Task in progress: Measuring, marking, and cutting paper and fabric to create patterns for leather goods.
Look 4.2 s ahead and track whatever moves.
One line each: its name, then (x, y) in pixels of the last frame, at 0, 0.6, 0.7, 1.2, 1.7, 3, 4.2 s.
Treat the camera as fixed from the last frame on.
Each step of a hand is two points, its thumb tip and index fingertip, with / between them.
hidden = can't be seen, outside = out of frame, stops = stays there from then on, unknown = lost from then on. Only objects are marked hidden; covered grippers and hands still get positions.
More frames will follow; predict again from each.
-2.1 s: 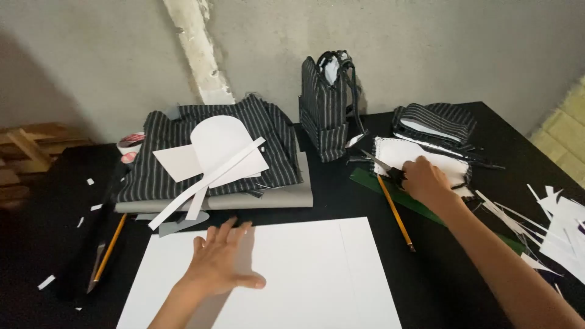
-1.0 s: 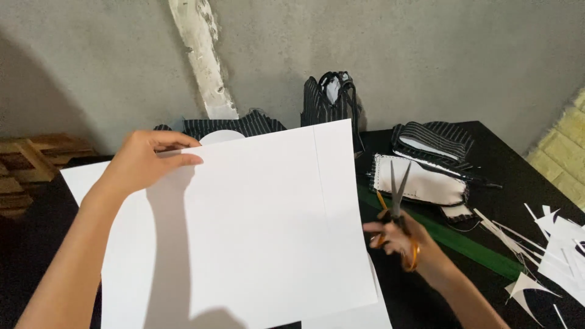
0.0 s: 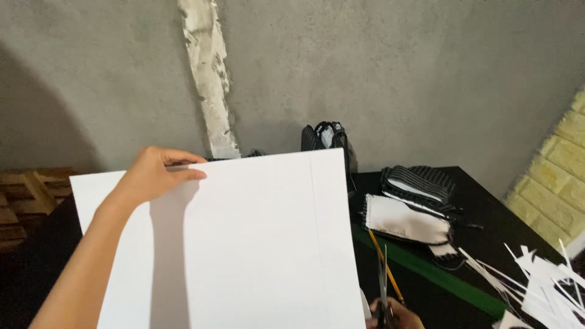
large white paper sheet: (229, 256) (214, 244) (214, 245) (213, 252) (214, 252) (238, 270) (243, 275)
scissors with amber handles: (384, 309) (440, 284) (441, 290) (441, 282) (435, 278) (430, 288) (384, 275)
left hand: (204, 176)/(204, 165) (199, 174)/(198, 164) (198, 173)/(197, 163) (195, 175)/(201, 161) (196, 176)/(202, 162) (219, 201)/(224, 189) (215, 193)/(218, 184)
right hand: (375, 318)/(370, 308) (423, 292)/(425, 294) (425, 298)/(426, 299) (452, 302)/(449, 278) (447, 297)/(445, 278) (418, 309)/(416, 291) (367, 289)/(370, 280)

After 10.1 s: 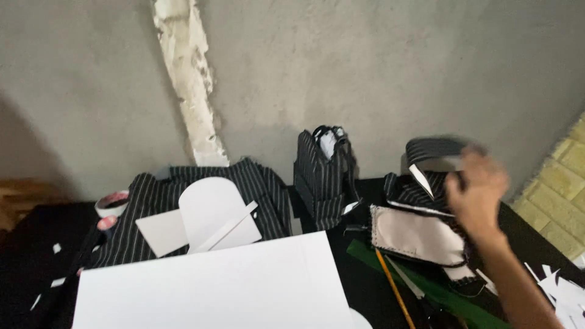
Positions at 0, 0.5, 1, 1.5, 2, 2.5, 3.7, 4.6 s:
large white paper sheet: hidden (207, 324) outside outside outside outside outside outside
black pinstriped fabric strip: (443, 148) (420, 248) (342, 316) (340, 324) outside outside (461, 311) (461, 311)
yellow pencil: (394, 288) (394, 288) (394, 288) (394, 288) (394, 288) (394, 288) (394, 288) (376, 290)
right hand: (449, 179)/(465, 152) (431, 218)/(419, 202) (314, 247)/(321, 225) (327, 279)/(338, 264) (327, 275)/(333, 275) (331, 277)/(336, 279) (407, 304)/(419, 290) (397, 289)/(405, 288)

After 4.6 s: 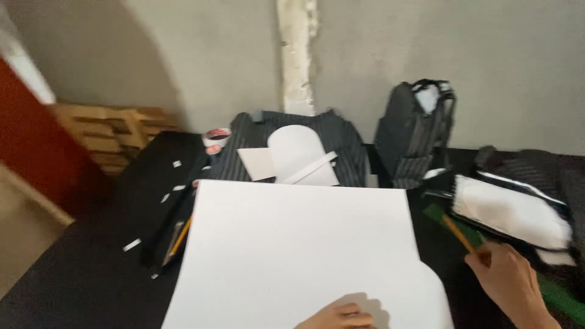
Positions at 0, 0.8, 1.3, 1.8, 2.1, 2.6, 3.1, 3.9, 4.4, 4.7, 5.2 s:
large white paper sheet: (297, 260) (297, 260) (297, 260) (297, 260) (297, 260) (291, 252) (297, 291) (302, 307) (308, 298) stops
yellow pencil: (462, 238) (544, 241) (557, 237) (414, 254) (399, 263) (425, 282) (438, 322) outside (483, 316) (478, 311) (476, 301)
green plastic ruler: (475, 240) (510, 268) (522, 261) (350, 278) (351, 281) (366, 266) (406, 277) (386, 309) stops
right hand: (472, 258)/(480, 261) (517, 283)/(536, 276) (560, 274)/(567, 267) (390, 284)/(389, 269) (380, 309)/(393, 286) (391, 303)/(386, 285) outside/(421, 293) (432, 320)/(418, 281) (427, 306)/(419, 270) stops

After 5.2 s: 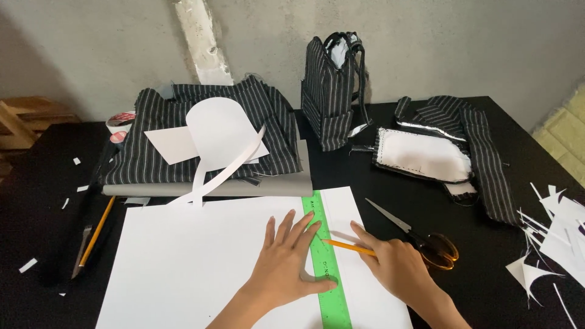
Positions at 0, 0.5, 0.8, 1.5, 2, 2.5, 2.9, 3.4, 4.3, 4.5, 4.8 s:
yellow pencil: (354, 248) (338, 191) (337, 187) (343, 194) (343, 193) (344, 194) (344, 194) (345, 194) (347, 193) (361, 187) (437, 174)
right hand: (363, 255)/(354, 222) (337, 201)/(332, 197) (326, 189)/(319, 190) (330, 199)/(319, 193) (331, 199)/(319, 195) (332, 200)/(318, 194) (333, 200)/(318, 192) (332, 200)/(318, 195) (333, 199)/(320, 192) (356, 184)/(349, 172) (455, 184)/(430, 164)

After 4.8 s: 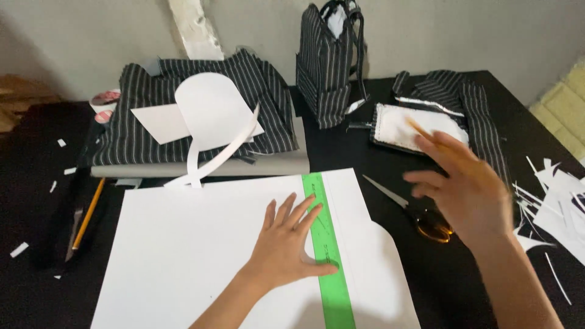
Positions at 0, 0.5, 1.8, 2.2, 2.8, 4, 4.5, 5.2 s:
yellow pencil: (441, 146) outside hidden hidden (471, 317) (381, 312) (391, 273) (407, 211)
green plastic ruler: (327, 251) (333, 273) (327, 260) (330, 268) (332, 272) (333, 265) (331, 242) (330, 242)
right hand: (458, 156)/(434, 136) outside unknown

